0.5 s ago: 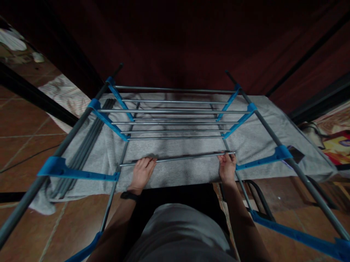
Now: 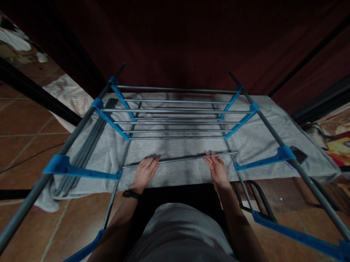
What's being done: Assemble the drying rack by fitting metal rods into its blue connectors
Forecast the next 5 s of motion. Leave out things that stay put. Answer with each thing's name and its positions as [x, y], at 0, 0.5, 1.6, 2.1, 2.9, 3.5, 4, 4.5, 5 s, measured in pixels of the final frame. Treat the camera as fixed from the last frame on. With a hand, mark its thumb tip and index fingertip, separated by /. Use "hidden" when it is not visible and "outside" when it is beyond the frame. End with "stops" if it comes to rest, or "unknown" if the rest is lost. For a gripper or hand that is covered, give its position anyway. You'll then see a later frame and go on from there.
left hand: [158, 165]/[160, 160] [160, 166]/[162, 161] [169, 166]/[171, 161] [169, 164]/[171, 160] stops

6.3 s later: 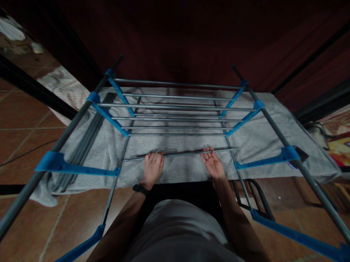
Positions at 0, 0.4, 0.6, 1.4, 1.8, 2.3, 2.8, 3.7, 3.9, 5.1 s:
right hand: [212, 152]/[212, 149] [212, 152]/[212, 149] [212, 151]/[212, 149] [212, 151]/[212, 151] [217, 151]/[213, 150] [222, 151]/[215, 149] [225, 151]/[217, 153] [219, 150]/[215, 153] stops

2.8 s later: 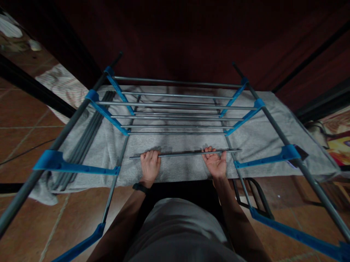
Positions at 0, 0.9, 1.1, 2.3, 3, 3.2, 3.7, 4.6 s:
left hand: [159, 157]/[160, 156] [160, 158]/[161, 157] [161, 158]/[162, 157] [167, 160]/[169, 158] stops
right hand: [225, 150]/[217, 152] [219, 149]/[215, 152] [219, 149]/[215, 152] [217, 149]/[214, 151] [219, 149]/[214, 149] [223, 150]/[215, 149] [225, 151]/[216, 149] [226, 151]/[216, 149]

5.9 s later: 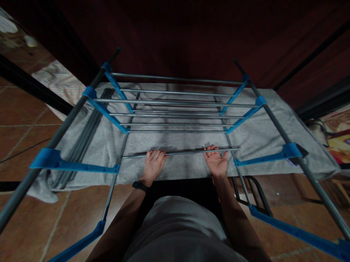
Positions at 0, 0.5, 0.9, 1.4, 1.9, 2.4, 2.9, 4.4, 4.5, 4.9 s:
thin grey metal rod: [182, 152] [177, 152] [173, 153] [166, 152] [164, 153] [156, 152] [159, 152] [177, 155] stops
left hand: [167, 158]/[167, 155] [163, 156]/[163, 153] [164, 157]/[166, 155] [161, 156]/[165, 152] [163, 158]/[167, 154] [159, 156]/[163, 151] [159, 156]/[164, 152] [136, 156]/[137, 152] [133, 157]/[134, 152] [134, 158]/[137, 152]
right hand: [228, 150]/[218, 150] [228, 150]/[219, 150] [222, 147]/[213, 148] [216, 148]/[214, 148] [212, 149]/[210, 150] [222, 149]/[216, 148] [222, 149]/[219, 153] [237, 153]/[233, 156] [232, 152]/[231, 153] [224, 150]/[225, 149]

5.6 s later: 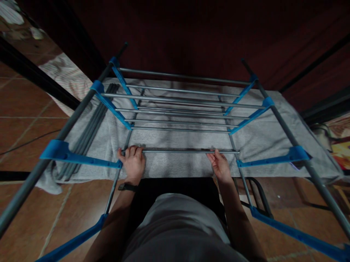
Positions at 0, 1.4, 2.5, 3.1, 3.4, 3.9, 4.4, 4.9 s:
left hand: [141, 155]/[144, 148] [165, 158]/[169, 153] [168, 157]/[168, 153] [167, 158]/[168, 153] [167, 157]/[168, 153] [166, 157]/[167, 153] [166, 157]/[166, 153] [165, 155]/[165, 151]

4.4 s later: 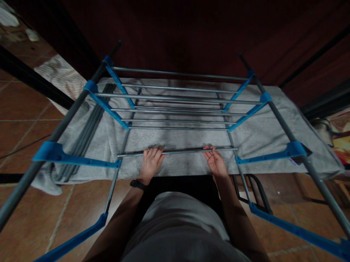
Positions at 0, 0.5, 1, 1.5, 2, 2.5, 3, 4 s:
right hand: [213, 149]/[212, 149] [215, 148]/[213, 148] [217, 148]/[214, 148] [229, 150]/[221, 148] [222, 151]/[222, 151] [228, 152]/[228, 151] [232, 152]/[229, 152] [235, 153]/[234, 156]

